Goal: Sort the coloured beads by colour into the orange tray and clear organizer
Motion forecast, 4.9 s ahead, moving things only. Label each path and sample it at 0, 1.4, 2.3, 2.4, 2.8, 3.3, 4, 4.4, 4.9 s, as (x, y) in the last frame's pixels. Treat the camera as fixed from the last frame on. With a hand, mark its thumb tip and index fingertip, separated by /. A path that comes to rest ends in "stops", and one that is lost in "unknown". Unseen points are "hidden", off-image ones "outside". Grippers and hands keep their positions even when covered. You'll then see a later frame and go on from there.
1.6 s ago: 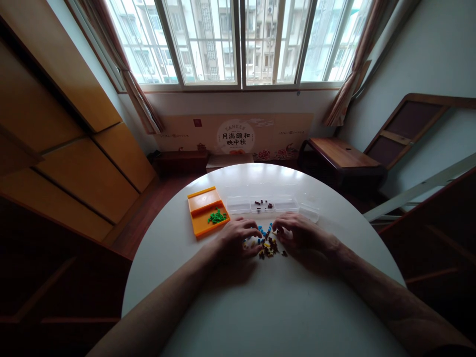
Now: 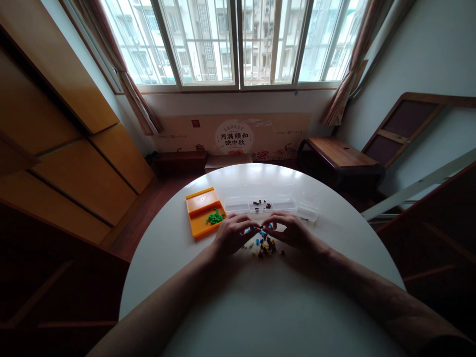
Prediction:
small dark brown bead: hidden (263, 240) (258, 226) (258, 226) (270, 203) hidden hidden hidden hidden
small dark brown bead: hidden hidden hidden hidden hidden hidden hidden (260, 238) (258, 223)
left hand: (260, 230)/(259, 228) (261, 244)/(264, 245) (258, 230)/(257, 228) (257, 229)/(256, 228) (259, 230)/(256, 230) (261, 239)/(261, 238) (259, 241)/(263, 241) (258, 240)/(261, 240) (256, 227)/(256, 228)
right hand: (264, 232)/(263, 230) (270, 217)/(266, 218) (261, 230)/(259, 229) (262, 228)/(259, 227) (273, 205)/(271, 204) (272, 212)/(268, 212) (271, 214)/(267, 215) (270, 214)/(267, 216) (267, 221)/(262, 223)

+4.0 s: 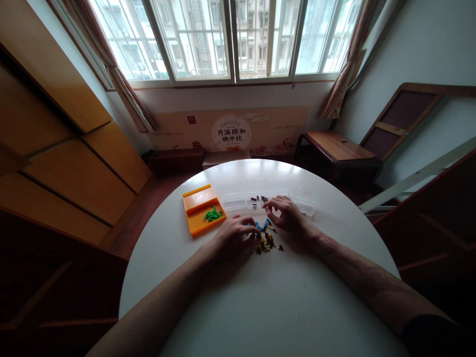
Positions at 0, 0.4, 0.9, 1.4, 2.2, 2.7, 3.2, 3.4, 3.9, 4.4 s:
small dark brown bead: hidden (258, 233) (255, 219) (256, 220) (269, 201) hidden hidden hidden hidden hidden
left hand: (256, 237)/(261, 237) (256, 236)/(259, 236) (254, 222)/(254, 224) (255, 224)/(255, 223) (254, 221)/(252, 223) (259, 236)/(263, 232) stops
right hand: (268, 210)/(264, 211) (268, 210)/(264, 211) (265, 217)/(259, 218) (259, 225)/(255, 222) (269, 203)/(268, 205) (271, 204)/(269, 205) (271, 205)/(268, 206) (271, 205)/(268, 207) stops

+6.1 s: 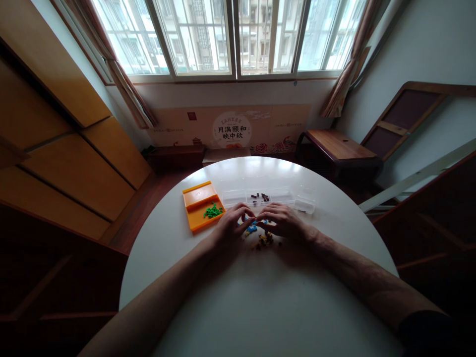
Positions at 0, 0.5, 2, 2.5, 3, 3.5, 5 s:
small dark brown bead: hidden hidden (263, 233) (261, 224) (256, 217) (288, 228) (275, 212)
left hand: (255, 219)/(254, 220) (254, 219)/(256, 216) (262, 234)/(265, 234) (259, 228)/(259, 226) (257, 218)/(252, 214) (250, 211)/(247, 210) (251, 212)/(251, 213)
right hand: (258, 226)/(255, 224) (260, 216)/(258, 216) (269, 202)/(266, 203) (268, 206)/(264, 207) (259, 221)/(257, 220) (262, 203)/(262, 205) (278, 213)/(276, 215)

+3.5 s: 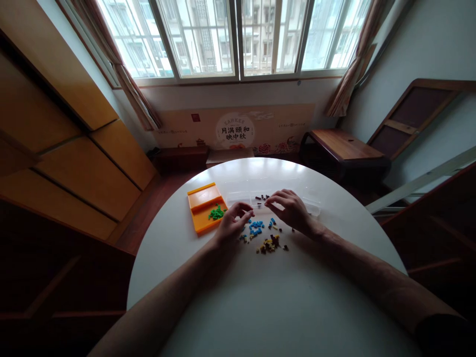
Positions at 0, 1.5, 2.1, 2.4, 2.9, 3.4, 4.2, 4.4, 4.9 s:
small dark brown bead: (293, 230) (280, 214) (272, 206) hidden hidden hidden hidden hidden hidden
small dark brown bead: hidden hidden hidden (280, 229) (276, 227) (265, 195) hidden hidden hidden
small dark brown bead: hidden hidden hidden hidden (268, 240) (264, 227) (256, 213) (262, 197) hidden
left hand: (254, 213)/(252, 212) (256, 214)/(255, 215) (258, 219)/(257, 218) (264, 229)/(263, 229) (266, 248)/(270, 244) (264, 229)/(265, 228) (257, 215)/(255, 212) (255, 214)/(254, 214) (261, 228)/(263, 228)
right hand: (267, 205)/(267, 207) (283, 215)/(281, 217) (275, 210)/(273, 211) (284, 231)/(282, 228) (279, 228)/(277, 229) (267, 195)/(266, 196) (261, 215)/(258, 214) (266, 198)/(264, 199) (271, 218)/(267, 218)

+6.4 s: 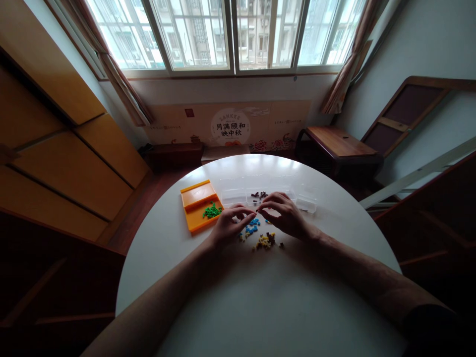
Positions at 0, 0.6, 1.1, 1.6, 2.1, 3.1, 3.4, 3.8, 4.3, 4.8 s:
small dark brown bead: (257, 211) (266, 199) hidden hidden hidden hidden hidden hidden hidden hidden
small dark brown bead: hidden hidden (263, 234) (261, 226) (256, 215) (268, 197) hidden hidden hidden hidden
small dark brown bead: hidden hidden hidden hidden hidden (252, 250) (255, 247) (259, 242) (256, 218) (257, 219)
left hand: (256, 216)/(256, 216) (259, 225)/(260, 224) (260, 236)/(264, 235) (259, 227)/(260, 228) (256, 218)/(254, 216) (256, 228)/(258, 228) (257, 243)/(259, 240) (258, 243)/(259, 244) (255, 220)/(254, 219) (257, 223)/(253, 220)
right hand: (261, 210)/(259, 211) (269, 201)/(266, 202) (268, 205)/(265, 207) (267, 206)/(264, 208) (259, 220)/(259, 216) (270, 198)/(267, 198) (271, 199)/(268, 200) (271, 201)/(267, 203) (260, 222)/(258, 219) (261, 220)/(259, 220)

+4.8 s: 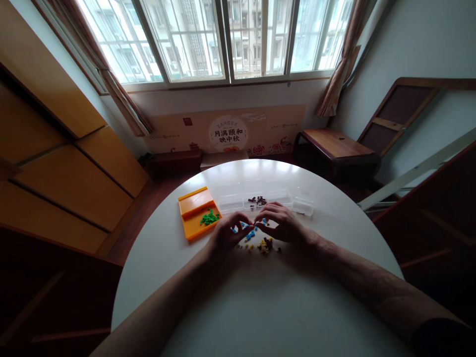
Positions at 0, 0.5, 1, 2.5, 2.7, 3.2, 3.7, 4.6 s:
small dark brown bead: (254, 224) (263, 202) hidden hidden hidden hidden hidden hidden
small dark brown bead: hidden hidden hidden hidden (259, 241) (254, 224) (252, 223) (259, 209)
left hand: (254, 228)/(249, 225) (255, 232)/(252, 231) (257, 252)/(260, 248) (259, 244)/(259, 244) (260, 242)/(258, 243) (253, 228)/(254, 227) stops
right hand: (257, 225)/(256, 225) (266, 204)/(264, 203) (268, 206)/(265, 206) (267, 207)/(263, 208) (266, 208)/(263, 209) (258, 228)/(252, 226) (256, 224)/(255, 225) (262, 211)/(259, 212)

